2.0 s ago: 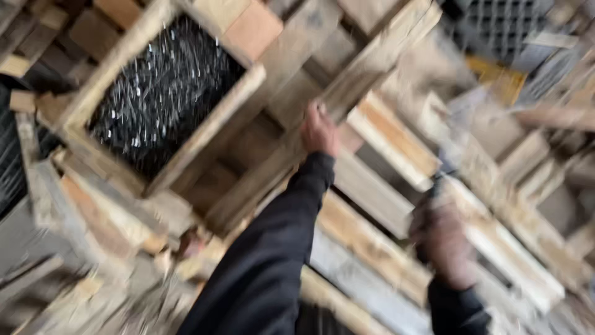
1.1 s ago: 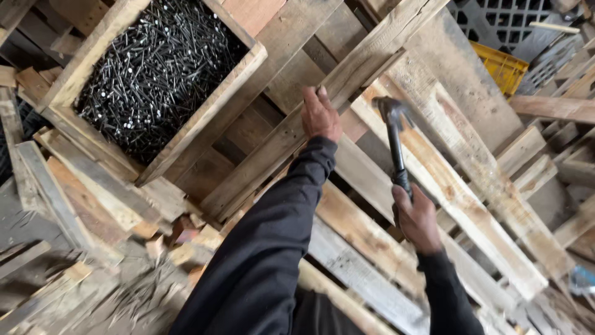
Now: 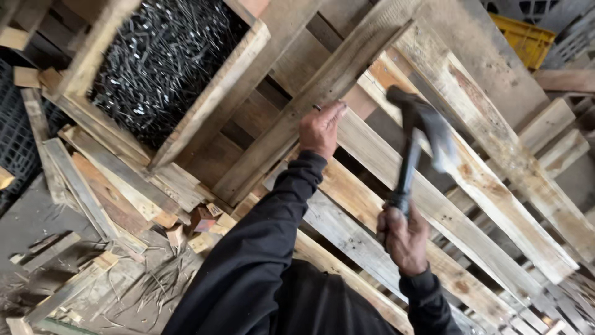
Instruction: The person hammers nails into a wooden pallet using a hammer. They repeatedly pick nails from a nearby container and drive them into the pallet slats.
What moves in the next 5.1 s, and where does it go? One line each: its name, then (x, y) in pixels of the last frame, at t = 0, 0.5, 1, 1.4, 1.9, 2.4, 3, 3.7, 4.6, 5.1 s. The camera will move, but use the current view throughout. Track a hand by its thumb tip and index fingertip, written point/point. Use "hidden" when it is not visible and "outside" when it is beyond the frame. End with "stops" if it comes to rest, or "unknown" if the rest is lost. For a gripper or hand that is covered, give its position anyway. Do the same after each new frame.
claw hammer with black grip: (409, 166) (414, 162) (372, 192) (387, 182) (331, 189) (371, 188) (411, 135) hidden (392, 162) (383, 175)
handful of dark nails: (320, 109) (301, 116) (306, 121) (306, 120) (272, 131) (303, 118) (307, 114) (312, 110) (305, 121) (320, 136)
left hand: (342, 108)/(343, 101) (322, 117)/(320, 106) (323, 126)/(321, 117) (323, 121)/(322, 114) (295, 135)/(298, 126) (321, 117)/(320, 111) (330, 115)/(315, 101) (331, 113)/(314, 113) (301, 104)/(307, 95) (316, 116)/(313, 118)
right hand: (394, 212)/(385, 205) (394, 214)/(383, 211) (369, 226)/(363, 225) (378, 220)/(370, 219) (335, 236)/(340, 239) (362, 218)/(357, 220) (411, 190)/(397, 202) outside/(594, 203) (388, 209)/(382, 207) (380, 214)/(372, 221)

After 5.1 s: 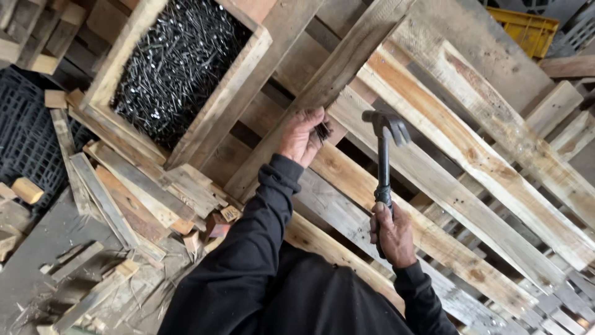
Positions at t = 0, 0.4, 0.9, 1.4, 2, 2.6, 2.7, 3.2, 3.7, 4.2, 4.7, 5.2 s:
claw hammer with black grip: (384, 167) (380, 175) (391, 171) (406, 163) (509, 215) (385, 155) (476, 114) (442, 132) (398, 145) (401, 181) (376, 203) (386, 192)
handful of dark nails: (322, 130) (321, 133) (319, 111) (320, 111) (290, 101) hidden hidden hidden hidden (289, 128) (299, 136) (302, 133)
left hand: (317, 111)/(315, 114) (327, 113)/(322, 117) (330, 110)/(334, 109) (340, 113)/(341, 106) (290, 89)/(290, 80) (291, 85)/(294, 85) (294, 81)/(302, 88) (294, 78)/(295, 76) (295, 77)/(282, 69) (308, 115)/(311, 112) (315, 129)/(313, 124) (321, 135)/(321, 130)
right hand: (382, 204)/(375, 213) (379, 203)/(377, 212) (381, 209)/(377, 205) (394, 207)/(387, 201) (411, 208)/(399, 185) (382, 163)/(375, 178) (453, 159)/(426, 162) (428, 163)/(415, 178) (390, 181)/(387, 190) (385, 230)/(378, 226) (367, 237)/(365, 234) (367, 226)/(363, 216)

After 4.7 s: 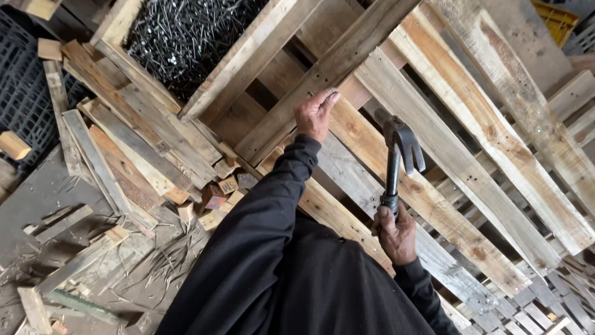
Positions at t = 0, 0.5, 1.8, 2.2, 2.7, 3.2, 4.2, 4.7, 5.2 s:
claw hammer with black grip: (393, 174) (410, 159) (369, 188) (372, 176) (372, 175) (367, 174) (389, 133) (494, 150) (395, 181)
handful of dark nails: (319, 100) (322, 99) (295, 112) (298, 115) (297, 115) (298, 117) hidden hidden hidden
left hand: (337, 94)/(335, 89) (342, 102)/(342, 96) (313, 121)/(310, 114) (317, 116)/(315, 110) (317, 115)/(298, 122) (319, 118)/(299, 116) (326, 80)/(322, 103) (326, 85)/(321, 106) (319, 99)/(316, 115)
right hand: (383, 207)/(378, 206) (389, 192)/(383, 184) (366, 215)/(363, 226) (370, 200)/(367, 210) (368, 198)/(364, 206) (363, 197)/(361, 202) (392, 171)/(388, 172) (414, 189)/(408, 185) (393, 212)/(388, 222)

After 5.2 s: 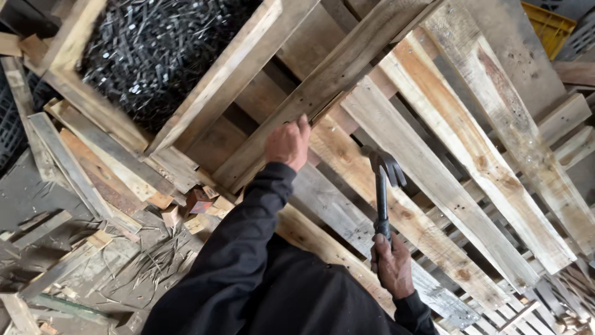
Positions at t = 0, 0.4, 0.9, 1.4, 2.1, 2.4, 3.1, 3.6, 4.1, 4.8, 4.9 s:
claw hammer with black grip: (382, 203) (376, 223) (352, 248) (365, 211) (370, 115) (365, 122) (377, 100) (366, 142) (387, 128) (381, 144) (390, 165)
handful of dark nails: hidden (292, 136) (279, 141) (290, 137) (296, 122) (296, 122) (291, 127) (296, 121) (299, 122) (298, 121) (296, 118)
left hand: (303, 117)/(300, 131) (307, 129)/(303, 134) (302, 145)/(303, 137) (310, 148)/(312, 133) (320, 127)/(316, 117) (320, 130)/(316, 119) (316, 137)/(316, 121) (320, 129)/(317, 113) (321, 126)/(318, 117) (321, 124)/(319, 107) (324, 125)/(323, 106)
right hand: (379, 237)/(373, 244) (372, 248)/(371, 255) (360, 272)/(367, 271) (372, 243)/(371, 247) (407, 154)/(419, 130) (417, 150)/(424, 130) (412, 97)/(430, 90) (385, 192)/(409, 162) (394, 156)/(421, 113) (388, 179)/(405, 178) (391, 191)/(395, 197)

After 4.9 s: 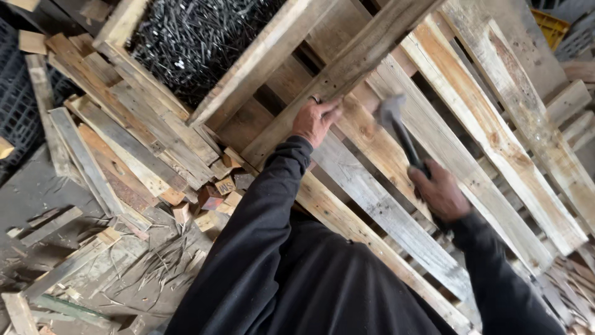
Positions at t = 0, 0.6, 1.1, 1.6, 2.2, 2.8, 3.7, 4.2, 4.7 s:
claw hammer with black grip: (407, 147) (400, 189) (393, 190) (391, 191) (392, 180) (382, 154) (390, 187) (377, 188) (350, 192)
handful of dark nails: (319, 104) (315, 113) (325, 144) (326, 128) (336, 108) (330, 103) (304, 113) (305, 117) (290, 123)
left hand: (346, 110)/(344, 94) (311, 101)/(319, 96) (315, 125)/(326, 125) (322, 112)/(334, 116) (347, 103)/(345, 100) (349, 107)/(349, 101) (326, 119)/(321, 106) (324, 116)/(320, 111) (299, 127)/(300, 122)
right hand: (409, 170)/(412, 178) (389, 204)/(384, 205) (387, 204)/(382, 206) (387, 210)/(382, 211) (392, 203)/(386, 210) (392, 180)/(387, 187) (392, 212)/(385, 220) (377, 212)/(372, 219) (358, 219)/(361, 219)

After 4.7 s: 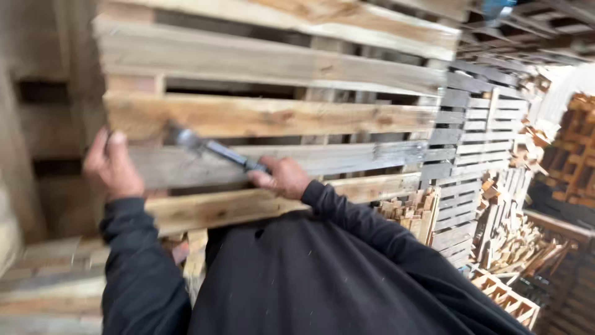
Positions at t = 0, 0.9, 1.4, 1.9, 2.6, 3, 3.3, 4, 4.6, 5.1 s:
claw hammer with black grip: (228, 154) (335, 73) (322, 0) (338, 31) (362, 77) outside outside outside (197, 83) (210, 97)
handful of dark nails: (108, 144) (105, 106) (108, 105) hidden hidden hidden hidden hidden hidden (106, 132)
left hand: (119, 140)/(120, 133) (118, 95)/(111, 87) (120, 93)/(116, 87) (114, 91)/(112, 85) (115, 89)/(118, 87) (117, 88)/(127, 94) (116, 89)/(132, 93) (94, 92)/(83, 76) (71, 104)/(78, 112) (85, 134)/(76, 126)
right hand: (253, 172)/(263, 166) (298, 160)/(279, 105) (408, 28)/(340, 20) outside (311, 79)/(282, 66) outside (243, 52)/(244, 66) outside (224, 110)/(232, 110) (224, 132)/(238, 135)

